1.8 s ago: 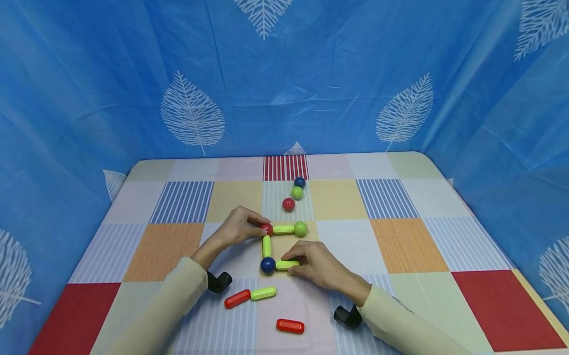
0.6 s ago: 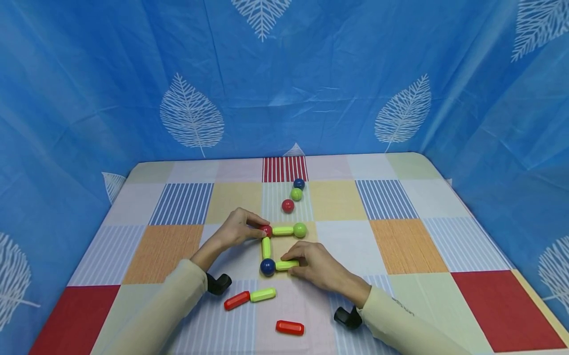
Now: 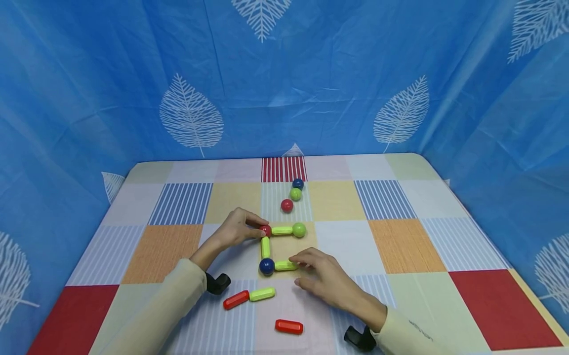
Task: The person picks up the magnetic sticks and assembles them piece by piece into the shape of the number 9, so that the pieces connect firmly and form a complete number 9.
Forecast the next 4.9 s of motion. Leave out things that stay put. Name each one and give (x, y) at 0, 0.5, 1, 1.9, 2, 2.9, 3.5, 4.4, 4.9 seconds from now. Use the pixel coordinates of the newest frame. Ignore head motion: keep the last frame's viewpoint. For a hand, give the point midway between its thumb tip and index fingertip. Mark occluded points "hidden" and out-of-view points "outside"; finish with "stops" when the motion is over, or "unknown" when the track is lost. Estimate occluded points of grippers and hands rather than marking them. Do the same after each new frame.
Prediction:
red magnetic stick: (289, 326) (289, 326) (289, 323) (322, 256) (318, 251) (304, 244) (302, 245) (299, 233) (299, 233)
magnetic stick and ball frame: (280, 230) (280, 230) (280, 230) (280, 230) (280, 230) (281, 229) (281, 230) (281, 218) (281, 218)
left hand: (268, 231) (268, 230) (268, 231) (268, 231) (268, 231) (268, 230) (268, 228) (267, 215) (268, 216)
right hand: (294, 273) (283, 306) (283, 328) (320, 257) (317, 253) (305, 241) (305, 237) (297, 216) (287, 201)

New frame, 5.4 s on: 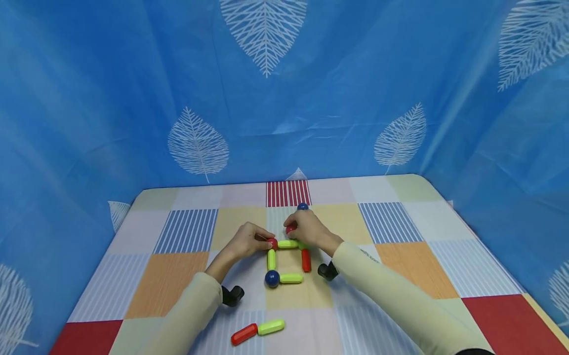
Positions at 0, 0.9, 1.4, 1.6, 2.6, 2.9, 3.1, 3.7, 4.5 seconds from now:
red magnetic ball: (291, 230) (329, 271) (313, 278) stops
left hand: (275, 243) (273, 242) (273, 243) (274, 242) (276, 281) stops
right hand: (288, 232) (326, 273) (310, 280) (309, 282) (309, 281) (308, 281) (307, 281) (305, 281) (309, 253)

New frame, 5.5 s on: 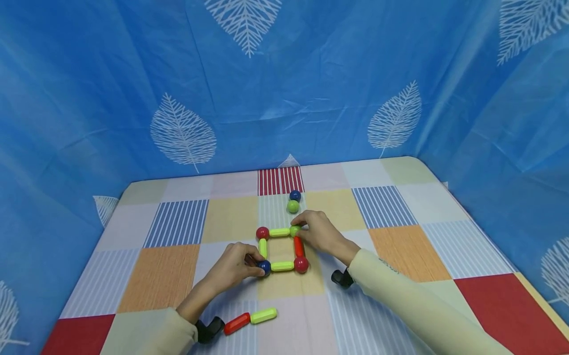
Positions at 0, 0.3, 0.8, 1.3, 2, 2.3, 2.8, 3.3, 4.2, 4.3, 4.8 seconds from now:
lime green magnetic stick: (264, 316) (264, 316) (264, 316) (264, 316) (264, 316) (264, 316) (264, 316) (264, 316) (264, 315) (264, 315) (277, 307)
red magnetic stick: (237, 323) (237, 323) (237, 323) (237, 323) (237, 323) (237, 323) (237, 323) (237, 323) (237, 323) (237, 323) (253, 314)
left hand: (266, 271) (269, 270) (265, 255) (268, 227) (266, 231) stops
right hand: (296, 230) (296, 230) (297, 230) (297, 229) (289, 232) (289, 232) (289, 232) (289, 227) (261, 319) (261, 320) (274, 312)

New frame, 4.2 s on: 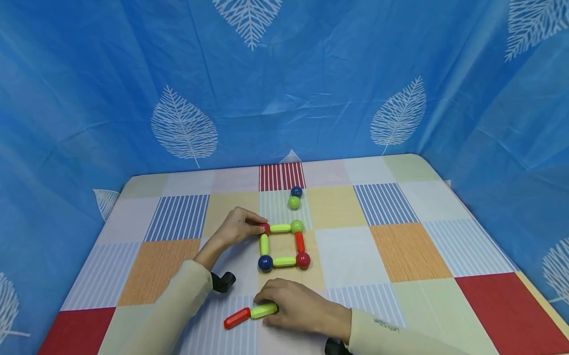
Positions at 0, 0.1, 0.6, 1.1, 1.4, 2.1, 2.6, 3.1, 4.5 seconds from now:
lime green magnetic stick: (264, 311) (264, 310) (277, 302) (284, 303) (284, 305) (312, 281) (311, 277) (307, 276) (304, 281)
red magnetic stick: (237, 319) (237, 319) (253, 309) (259, 305) (269, 316) stops
right hand: (261, 314) (261, 315) (274, 307) (279, 307) (277, 307) (309, 282) (310, 277) (308, 280) (295, 226)

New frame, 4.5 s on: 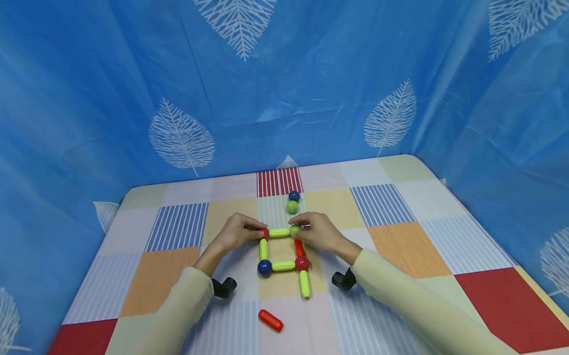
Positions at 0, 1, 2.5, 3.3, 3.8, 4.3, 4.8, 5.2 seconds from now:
blue magnetic ball: (294, 196) (295, 196) (231, 234) (257, 296) (285, 306) (305, 314) (307, 308) (309, 308)
left hand: (266, 231) (295, 189) (234, 234) (262, 299) (295, 312) (314, 319) (316, 314) (320, 312)

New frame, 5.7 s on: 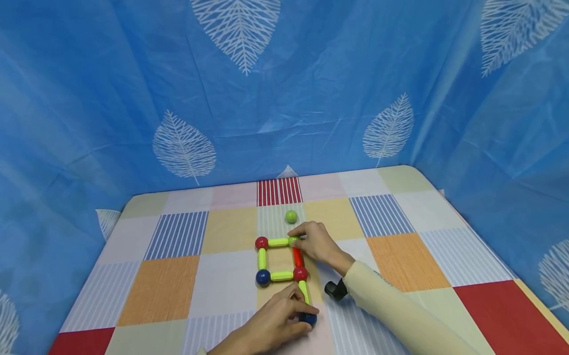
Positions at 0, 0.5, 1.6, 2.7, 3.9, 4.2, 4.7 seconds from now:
red magnetic stick: hidden hidden (268, 332) (283, 322) stops
left hand: (319, 321) (316, 318) (280, 341) (287, 325) (291, 324) (291, 324) (284, 220)

